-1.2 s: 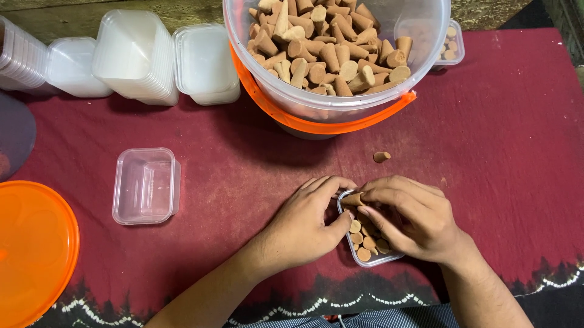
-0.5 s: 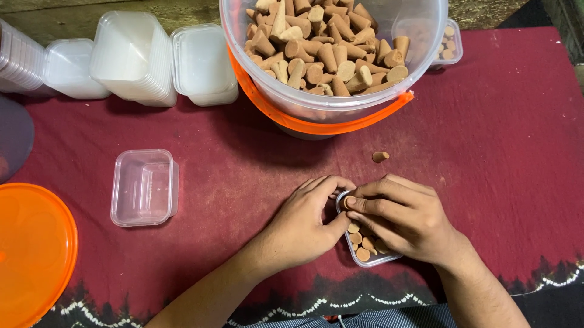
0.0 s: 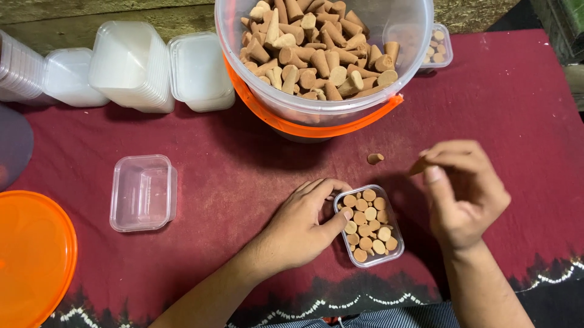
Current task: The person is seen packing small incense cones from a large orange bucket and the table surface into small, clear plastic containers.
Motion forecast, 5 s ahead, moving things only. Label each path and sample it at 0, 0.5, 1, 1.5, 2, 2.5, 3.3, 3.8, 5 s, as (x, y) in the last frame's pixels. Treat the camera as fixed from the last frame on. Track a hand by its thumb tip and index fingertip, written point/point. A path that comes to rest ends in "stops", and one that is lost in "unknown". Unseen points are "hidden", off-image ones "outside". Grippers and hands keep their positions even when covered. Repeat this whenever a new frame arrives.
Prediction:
clear plastic lid: (200, 67) (200, 67) (200, 67) (200, 67) (208, 71) (208, 74) (223, 82) (305, 234) (418, 233)
brown incense cone: (418, 167) (405, 142) (391, 145) (396, 147) (400, 149) (401, 155) hidden hidden hidden
left hand: (347, 213)/(349, 197) (348, 204)/(350, 196) (339, 191)/(344, 184) (221, 119)/(214, 93) (210, 107)/(218, 103) (215, 105)/(220, 102) (206, 115)/(203, 107) (255, 261)/(252, 254) (439, 248)/(410, 186)
right hand: (433, 165)/(433, 160) (400, 147)/(410, 130) (400, 151)/(396, 128) (405, 164)/(400, 131) (401, 158)/(403, 131) (401, 162)/(402, 136) (412, 166)/(408, 141) (440, 172)/(444, 152) (411, 149)/(400, 130)

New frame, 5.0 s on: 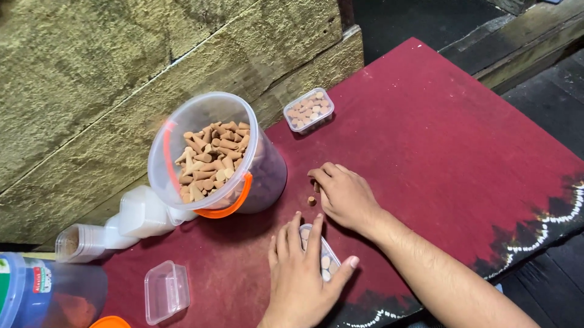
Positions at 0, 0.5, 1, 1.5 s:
left hand: (354, 259)/(318, 216) (350, 251)/(321, 218) (348, 251)/(324, 227) (345, 255)/(327, 239)

